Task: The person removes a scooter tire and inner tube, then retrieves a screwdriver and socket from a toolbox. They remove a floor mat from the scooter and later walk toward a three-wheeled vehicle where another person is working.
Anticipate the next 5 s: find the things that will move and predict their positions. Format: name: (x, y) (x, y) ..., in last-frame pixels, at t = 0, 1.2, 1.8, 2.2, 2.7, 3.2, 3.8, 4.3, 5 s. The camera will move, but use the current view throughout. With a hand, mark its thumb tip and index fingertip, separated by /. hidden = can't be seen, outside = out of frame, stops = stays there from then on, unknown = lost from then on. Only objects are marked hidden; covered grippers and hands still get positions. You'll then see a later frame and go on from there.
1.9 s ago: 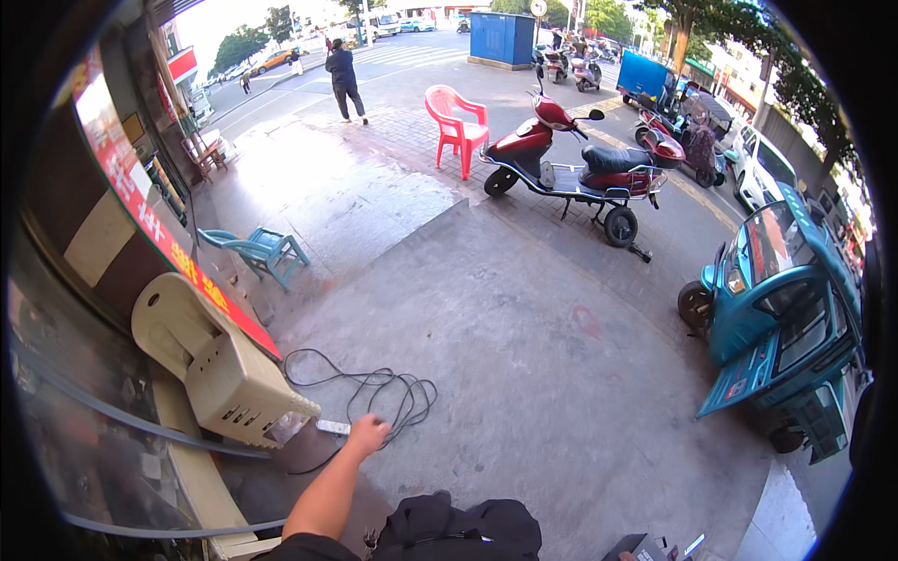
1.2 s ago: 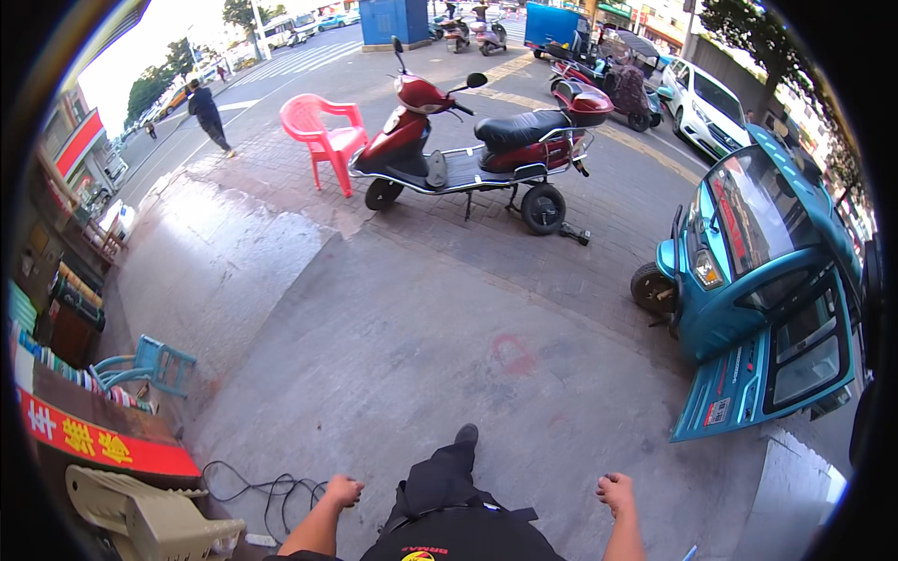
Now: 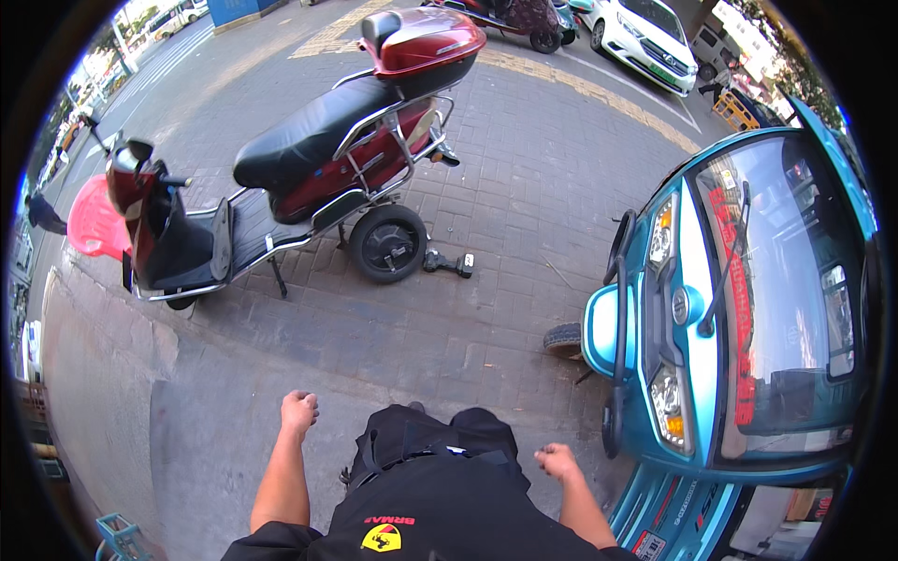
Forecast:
left hand: (313, 398)/(314, 397) (471, 147)/(468, 154) (415, 75)/(417, 83) (406, 41)/(403, 46) (388, 43)/(386, 49) (346, 19)/(344, 24) (340, 15)/(339, 17) outside outside
right hand: (534, 454)/(539, 454) (607, 192)/(608, 195) (501, 29)/(502, 30) (519, 76)/(522, 80) (425, 6)/(424, 8) (434, 22)/(435, 25) outside outside outside

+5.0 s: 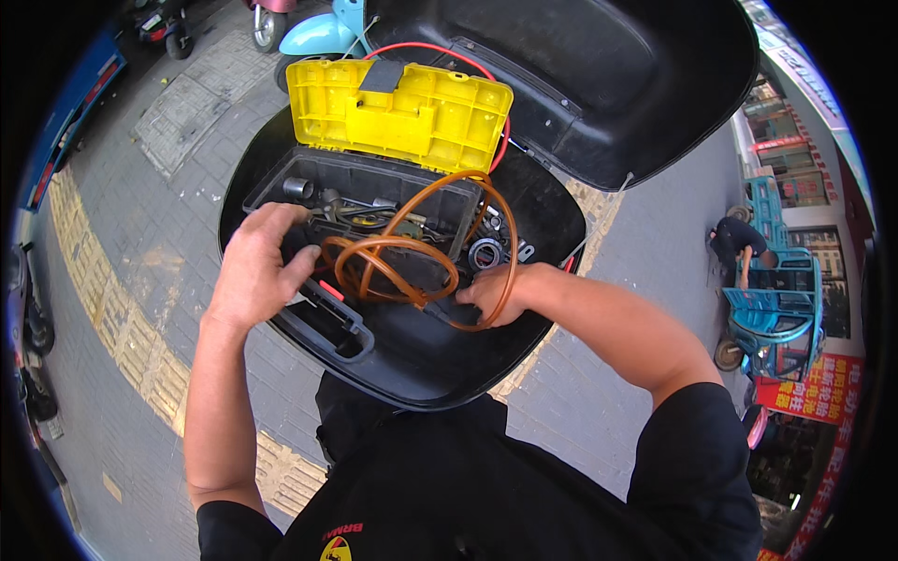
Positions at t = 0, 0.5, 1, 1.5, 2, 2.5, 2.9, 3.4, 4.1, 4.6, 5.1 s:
screwdriver with black and orange handle: hidden (526, 270) (627, 423) (628, 425) (615, 436) (692, 378) (696, 380) (722, 373) (726, 391) (721, 396) (699, 399)
left hand: (306, 252)/(302, 217) (252, 249)/(249, 222) (565, 310)/(551, 267) (657, 299)/(658, 292) (722, 315)/(724, 312) (725, 283)/(723, 280) (751, 308)/(750, 307) (746, 322)/(744, 319) (743, 398)/(742, 399) (724, 417)/(722, 416) (702, 418)/(698, 417)
right hand: (482, 323)/(461, 302) (562, 319)/(543, 289) (624, 457)/(614, 434) (621, 440)/(614, 437) (614, 437)/(608, 439) (692, 382)/(687, 385) (697, 379)/(694, 381) (723, 373)/(718, 375) (729, 388)/(724, 388) (724, 395)/(721, 391) (703, 396)/(702, 394)

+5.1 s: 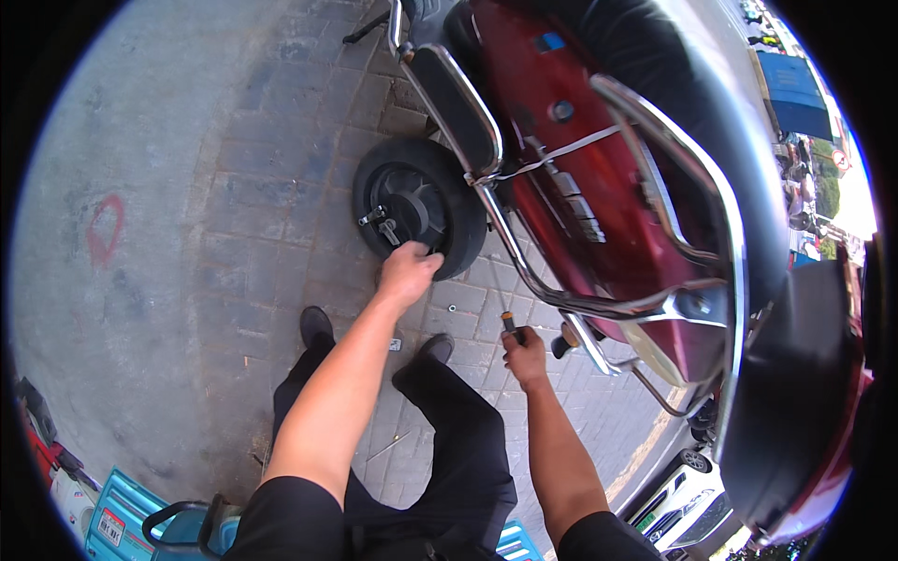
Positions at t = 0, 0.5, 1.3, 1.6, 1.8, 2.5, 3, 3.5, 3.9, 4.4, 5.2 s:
screwdriver with black and orange handle: (507, 317) (504, 286) (415, 281) (414, 269) (392, 253) (399, 275) (382, 278) (391, 252) (330, 280) (304, 352) (367, 420)
black scooter tire: (418, 208) (420, 208) (369, 213) (371, 212) (362, 209) (396, 211) (387, 212) (403, 205) (339, 196) (266, 204) (217, 228)
black wheel rim with hub motor: (407, 209) (405, 210) (395, 222) (396, 220) (388, 214) (403, 219) (407, 229) (439, 232) (426, 213) stops
left hand: (440, 255)/(427, 252) (472, 208)/(445, 203) (385, 214)/(361, 185) (389, 205)/(369, 181) (377, 205)/(361, 184) (414, 239)/(386, 211) (410, 232)/(388, 218) (419, 214)/(411, 208) (332, 167)/(344, 178) (249, 138)/(274, 160) unknown
right hand: (503, 335)/(508, 340) (498, 306)/(506, 309) (427, 304)/(431, 295) (420, 289)/(423, 279) (405, 275)/(405, 267) (393, 286)/(391, 297) (366, 288)/(363, 298) (362, 243)/(363, 259) (304, 286)/(308, 299) (279, 368)/(282, 378) (332, 437)/(331, 439)

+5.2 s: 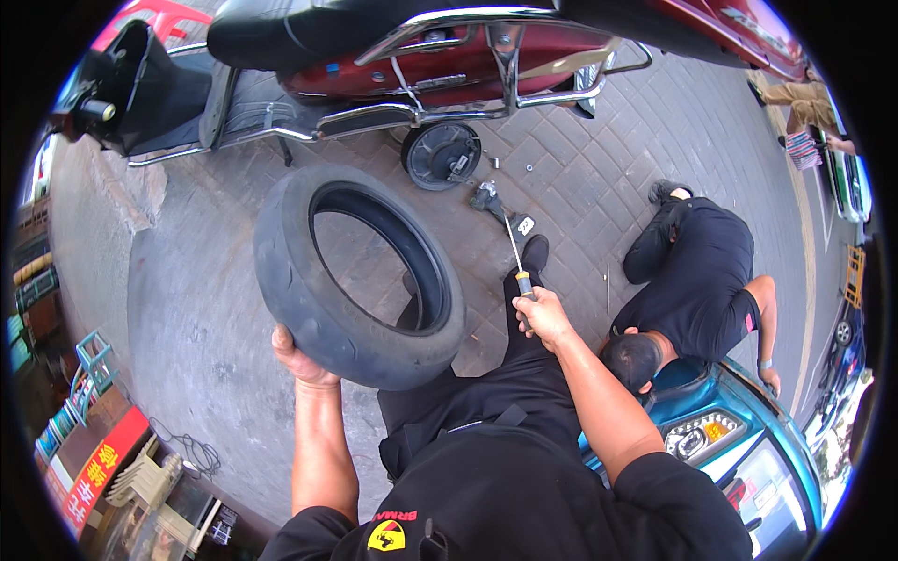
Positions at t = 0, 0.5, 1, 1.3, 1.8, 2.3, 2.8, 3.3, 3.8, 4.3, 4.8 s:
screwdriver with black and orange handle: (522, 273) (511, 261) (511, 238) (488, 227) (463, 234) (503, 249) (518, 257) (556, 260) (645, 263) (659, 257) (696, 216)
black scooter tire: (361, 276) (307, 289) (247, 321) (146, 399) (125, 430) (250, 291) (250, 291) (250, 291) (250, 291) (250, 291) hidden
left hand: (272, 332)/(303, 285) (259, 358)/(276, 341) (275, 361)/(269, 317) (208, 440)/(178, 393) (170, 435)/(144, 446) (384, 368)/(360, 347) (378, 364)/(359, 347) (378, 334)/(360, 320) (427, 312)/(409, 301) (435, 259)/(422, 255) (560, 161)/(536, 155)
right hand: (514, 301)/(518, 304) (508, 294)/(511, 301) (507, 270)/(514, 272) (490, 260)/(497, 262) (471, 268)/(480, 270) (511, 279)/(518, 278) (527, 286)/(534, 284) (563, 291)/(568, 288) (644, 289)/(643, 290) (653, 283)/(654, 284) (691, 234)/(688, 238)

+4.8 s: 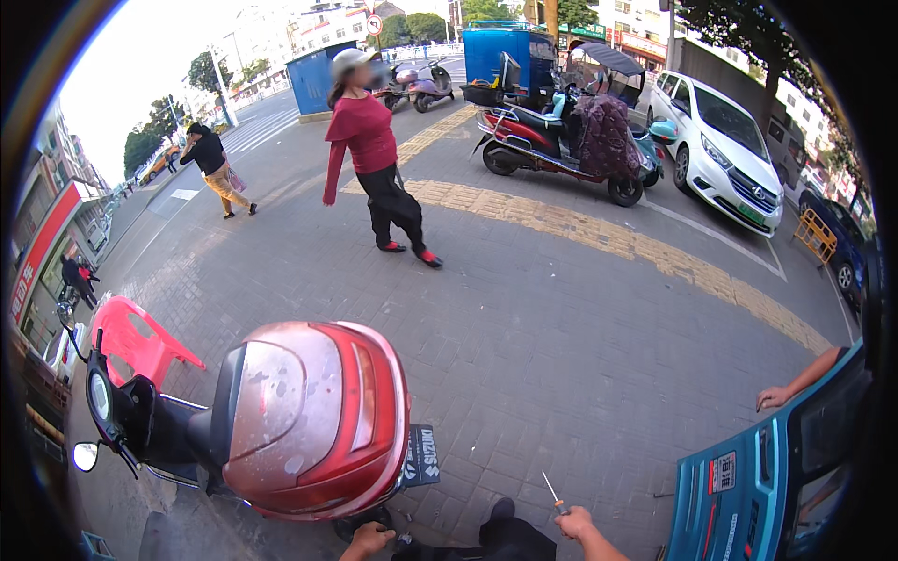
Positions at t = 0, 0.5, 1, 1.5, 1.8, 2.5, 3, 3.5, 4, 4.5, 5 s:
screwdriver with black and orange handle: (558, 502) (560, 404) (600, 360) (541, 266) (516, 234) (507, 210) (480, 147) (454, 104) (452, 83) (472, 83) (479, 93)
left hand: (392, 533)/(383, 529) (431, 499)/(431, 505) (434, 421)/(435, 423) (439, 340)/(437, 350) (437, 323)/(437, 329) (387, 228)/(388, 228) (404, 183)/(404, 184) (455, 102)/(459, 105) (454, 81)/(456, 83) (477, 83)/(476, 86) (482, 95)/(480, 95)
right hand: (555, 521)/(560, 522) (562, 420)/(570, 425) (601, 374)/(608, 377) (547, 275)/(551, 273) (521, 241)/(524, 243) (506, 212)/(512, 214) (477, 148)/(482, 151) (455, 106)/(457, 107) (498, 83)/(500, 85) (499, 89)/(503, 93) (495, 91)/(498, 90)

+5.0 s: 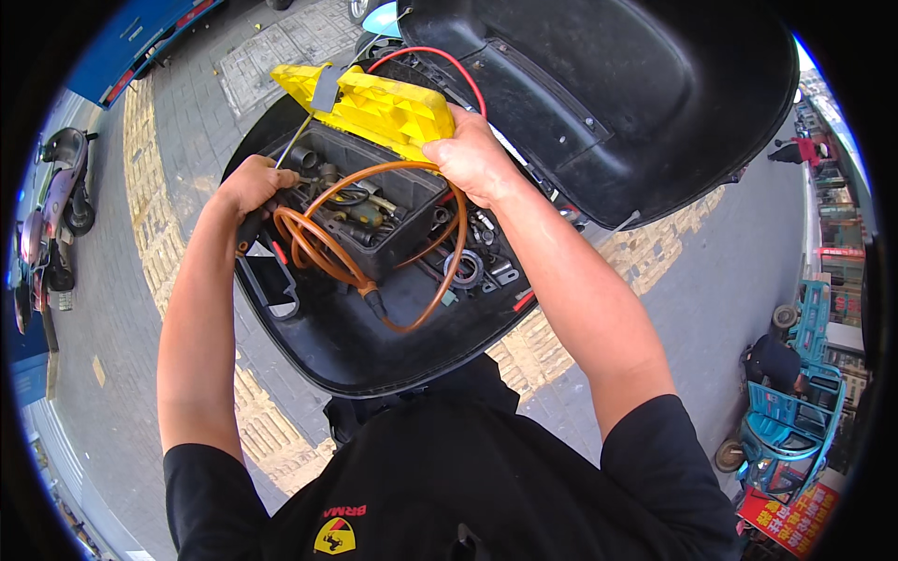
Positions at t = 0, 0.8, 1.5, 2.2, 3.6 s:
screwdriver with black and orange handle: (271, 180) (256, 57) (238, 119) hidden hidden
black toolbox with yellow lid: (358, 171) (425, 64) (353, 107) (346, 163) hidden
left hand: (296, 176)/(288, 186) (304, 30)/(297, 43) (270, 105)/(266, 113) (267, 150)/(272, 149) (601, 360)/(601, 359)
right hand: (418, 146)/(411, 117) (561, 37)/(571, 1) (462, 100)/(467, 51) (389, 159)/(407, 127) (509, 456)/(507, 449)

